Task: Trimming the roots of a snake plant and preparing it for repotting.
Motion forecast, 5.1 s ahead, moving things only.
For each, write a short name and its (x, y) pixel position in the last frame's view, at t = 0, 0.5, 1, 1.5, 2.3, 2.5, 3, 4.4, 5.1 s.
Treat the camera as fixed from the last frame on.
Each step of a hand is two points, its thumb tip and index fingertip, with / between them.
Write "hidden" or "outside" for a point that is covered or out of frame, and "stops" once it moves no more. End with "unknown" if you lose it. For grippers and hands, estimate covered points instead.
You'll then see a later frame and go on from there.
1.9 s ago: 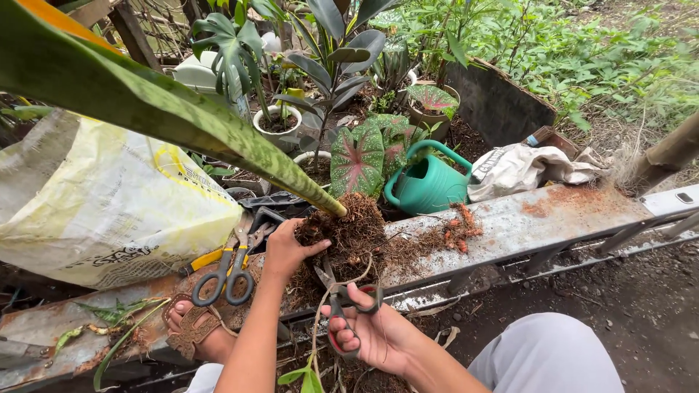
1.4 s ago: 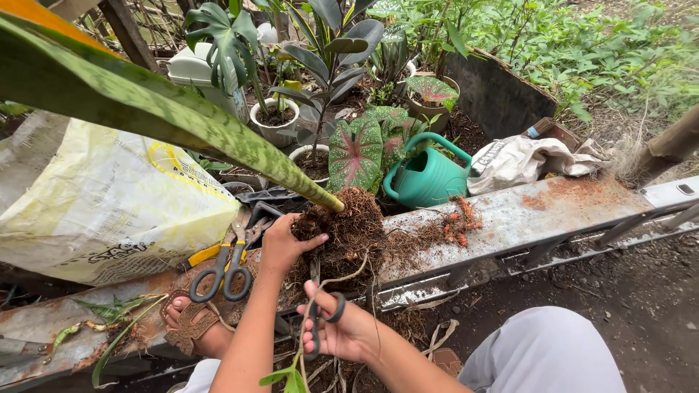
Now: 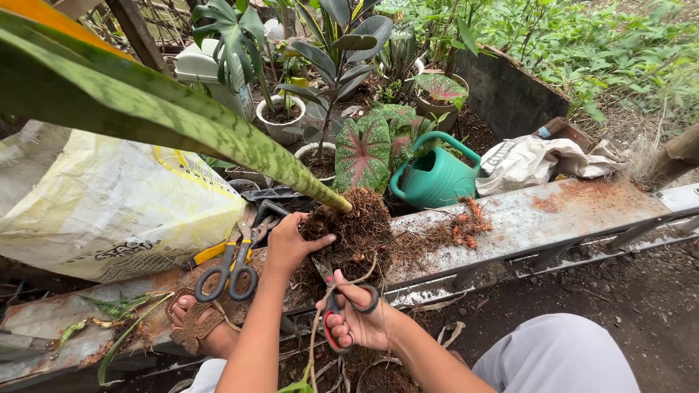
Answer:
scissors with red and grey handles: (337, 298) (329, 294) (330, 291) (330, 291) (337, 318) (338, 361) (348, 321) (328, 288) (342, 291)
left hand: (333, 238)/(309, 218) (332, 237)/(307, 217) (330, 239)/(304, 218) (327, 238)/(308, 214) (335, 244)/(303, 211) (338, 245)/(313, 221) (326, 236)/(298, 218) (315, 237)/(303, 236) (311, 239)/(301, 236)
right hand: (340, 270)/(321, 307) (329, 273)/(317, 306) (339, 263)/(315, 302) (340, 269)/(313, 305) (324, 316)/(334, 340) (322, 372)/(348, 375) (336, 319)/(347, 348) (326, 256)/(315, 293) (336, 262)/(331, 297)

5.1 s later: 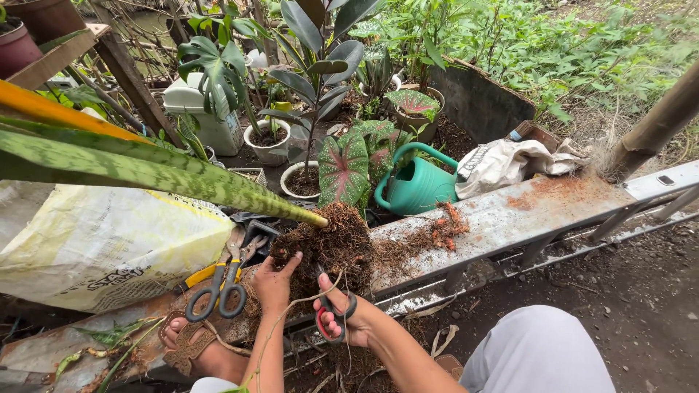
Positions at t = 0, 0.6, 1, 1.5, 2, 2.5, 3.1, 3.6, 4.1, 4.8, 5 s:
scissors with red and grey handles: (329, 302) (326, 293) (319, 293) (314, 305) (342, 334) (416, 249) (389, 257) stops
left hand: (299, 254)/(289, 252) (294, 254)/(284, 255) (290, 254)/(284, 252) (295, 257)/(289, 253) (296, 263)/(267, 248) (299, 303)/(308, 318) (383, 324)/(373, 320) (392, 344)/(382, 326) (411, 336)/(405, 293) (374, 262)/(415, 256) (336, 266)/(386, 247)
right hand: (322, 274)/(320, 309) (344, 266)/(322, 298) (331, 271)/(316, 306) (318, 274)/(317, 315) (338, 311)/(344, 346) (420, 260)/(428, 250) outside (332, 373)/(318, 353) (378, 302)/(369, 295) (378, 320)/(365, 289) (424, 266)/(444, 224)

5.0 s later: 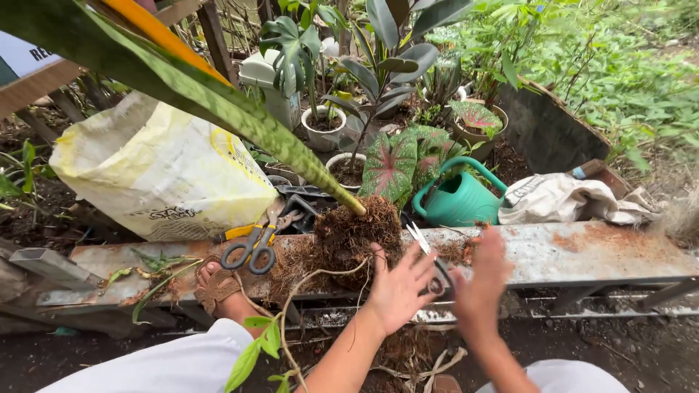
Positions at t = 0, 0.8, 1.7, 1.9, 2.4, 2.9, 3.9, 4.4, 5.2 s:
left hand: (368, 246)/(420, 241) (395, 260)/(434, 268) (445, 301)/(437, 252) (465, 325)/(473, 269) (511, 333)/(528, 259) (423, 250)/(450, 255) (440, 232)/(490, 231) (442, 234)/(430, 213) (452, 314)/(453, 309)
right hand: (455, 268)/(485, 231) (431, 269)/(426, 275) (506, 253)/(463, 215) (421, 305)/(390, 297) (523, 245)/(489, 233) (444, 278)/(434, 236) (524, 239)/(518, 203) (448, 261)/(439, 238) (368, 326)/(369, 334)

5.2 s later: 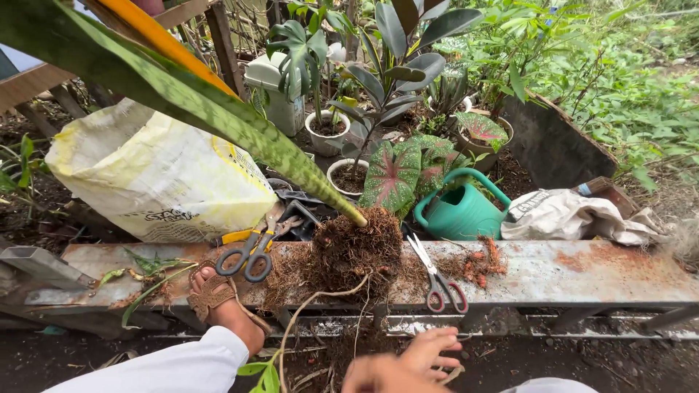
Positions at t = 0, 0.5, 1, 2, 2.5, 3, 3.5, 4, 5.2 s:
snake plant with root ball: (356, 219) (356, 219) (356, 219) (356, 219) (356, 219) (337, 214) (341, 213) (347, 220) (339, 218)
thin vine with green leaves: (282, 349) (282, 349) (282, 349) (282, 349) (291, 335) (485, 132) (480, 83) (363, 215) (374, 105)
left hand: (452, 338)/(453, 332) (415, 344)/(408, 336) (393, 327)/(398, 332) (396, 359)/(388, 354) (317, 275)/(307, 272) (323, 183)/(318, 179) (343, 195)/(335, 159) (333, 193)/(331, 161) (304, 161)/(325, 139)
right hand: (365, 348)/(366, 355) (361, 358)/(371, 349) (361, 358)/(369, 350) (350, 366)/(357, 362) (303, 334)/(291, 316) (390, 201)/(389, 183) (371, 159)/(372, 147) (366, 175)/(358, 164) (385, 161)/(403, 137)

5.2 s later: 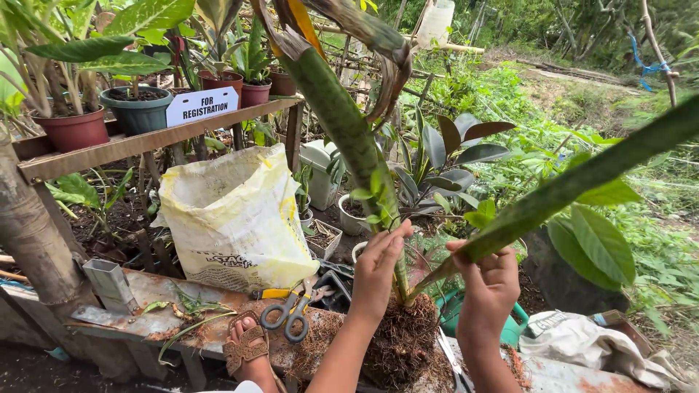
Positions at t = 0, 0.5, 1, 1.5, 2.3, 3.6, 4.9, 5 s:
thin vine with green leaves: (470, 213) (437, 257) (319, 263) (356, 313) (300, 313) (341, 319) stops
left hand: (400, 240)/(409, 226) (364, 243)/(408, 254) (308, 232)/(343, 265) (329, 230)/(339, 210) (369, 270)/(364, 245) (345, 330)/(348, 328) outside/(356, 392) outside
right hand: (462, 250)/(475, 236) (462, 245)/(466, 236) (447, 239)/(456, 226) (417, 250)/(429, 229) (486, 300)/(481, 290) (477, 319)/(470, 310) (447, 365)/(442, 359) (448, 366)/(441, 361)

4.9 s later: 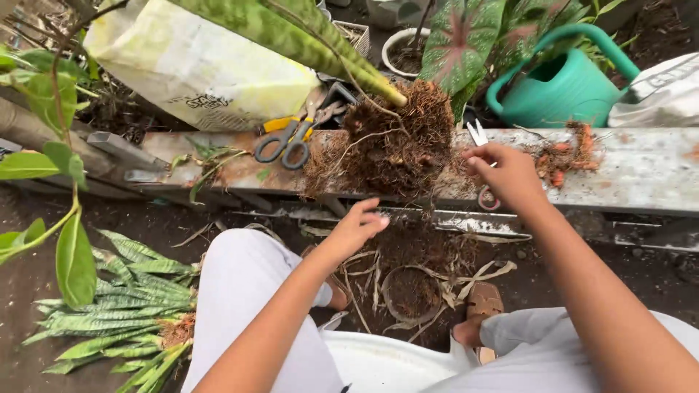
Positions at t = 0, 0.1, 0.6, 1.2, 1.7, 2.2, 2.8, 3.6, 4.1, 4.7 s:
scissors with red and grey handles: (481, 142) (481, 142) (481, 142) (481, 142) (481, 142) (481, 142) (481, 142) (481, 142) (485, 168) (491, 171)
left hand: (384, 220)/(372, 200) (380, 235)/(373, 218) (421, 370)/outside (367, 179)/(372, 164) (379, 176)/(398, 147) (389, 176)/(396, 144) (414, 176)/(406, 167) (412, 203)/(398, 203) (421, 190)/(435, 201) (398, 215)/(406, 217)
right hand: (471, 162)/(467, 156) (470, 163)/(464, 158) (479, 167)/(474, 163) (465, 160)/(458, 156) (464, 162)/(456, 160) (460, 166)/(454, 163) (459, 165)/(455, 164) (467, 168)/(466, 169) (493, 192)/(509, 183) (488, 180)/(510, 184)

